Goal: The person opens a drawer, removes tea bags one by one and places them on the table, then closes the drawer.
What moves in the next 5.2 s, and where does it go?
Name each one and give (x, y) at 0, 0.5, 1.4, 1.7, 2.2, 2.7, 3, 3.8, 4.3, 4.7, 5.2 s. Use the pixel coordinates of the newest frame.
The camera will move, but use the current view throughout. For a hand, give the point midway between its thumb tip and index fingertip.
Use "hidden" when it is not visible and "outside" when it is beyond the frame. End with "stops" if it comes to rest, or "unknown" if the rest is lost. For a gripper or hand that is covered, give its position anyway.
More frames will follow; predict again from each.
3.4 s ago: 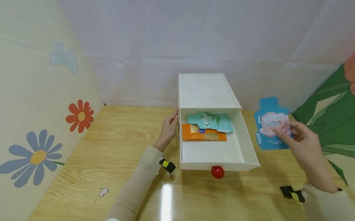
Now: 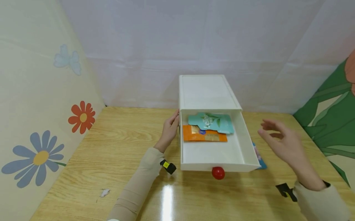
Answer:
teal pouch: (212, 122) (212, 122) (212, 122) (211, 122) (210, 126) (211, 125) (220, 125) (235, 115) (256, 110) (265, 110) (277, 113)
right hand: (268, 126) (248, 124) (223, 130) (222, 129) (226, 131) (228, 128) (229, 128) (241, 119) (272, 122) (284, 122) (297, 124)

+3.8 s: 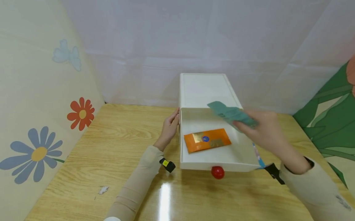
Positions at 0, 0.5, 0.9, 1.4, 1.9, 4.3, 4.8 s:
teal pouch: (234, 115) (257, 109) (267, 110) (278, 113) (281, 120) (266, 151) (265, 150)
right hand: (240, 118) (271, 122) (283, 122) (296, 124) (297, 131) (279, 147) (278, 146)

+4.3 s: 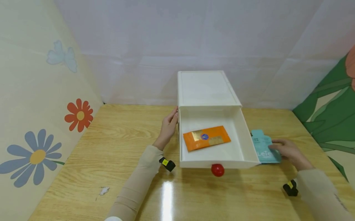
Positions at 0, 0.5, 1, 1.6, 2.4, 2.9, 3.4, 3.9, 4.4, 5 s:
teal pouch: (265, 148) (264, 148) (259, 153) stops
right hand: (279, 143) (278, 141) (273, 132) (268, 123) (247, 125) (228, 136) (222, 135) (221, 136) stops

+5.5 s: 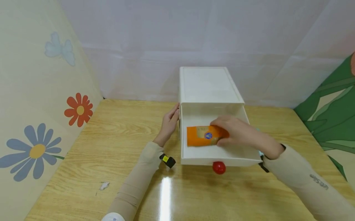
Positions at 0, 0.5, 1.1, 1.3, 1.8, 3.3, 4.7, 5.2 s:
orange tea packet: (209, 136) (211, 137) (214, 136) (217, 135) (231, 129) (282, 129) hidden hidden
right hand: (222, 135) (223, 137) (226, 137) (230, 136) (245, 131) (295, 132) unknown

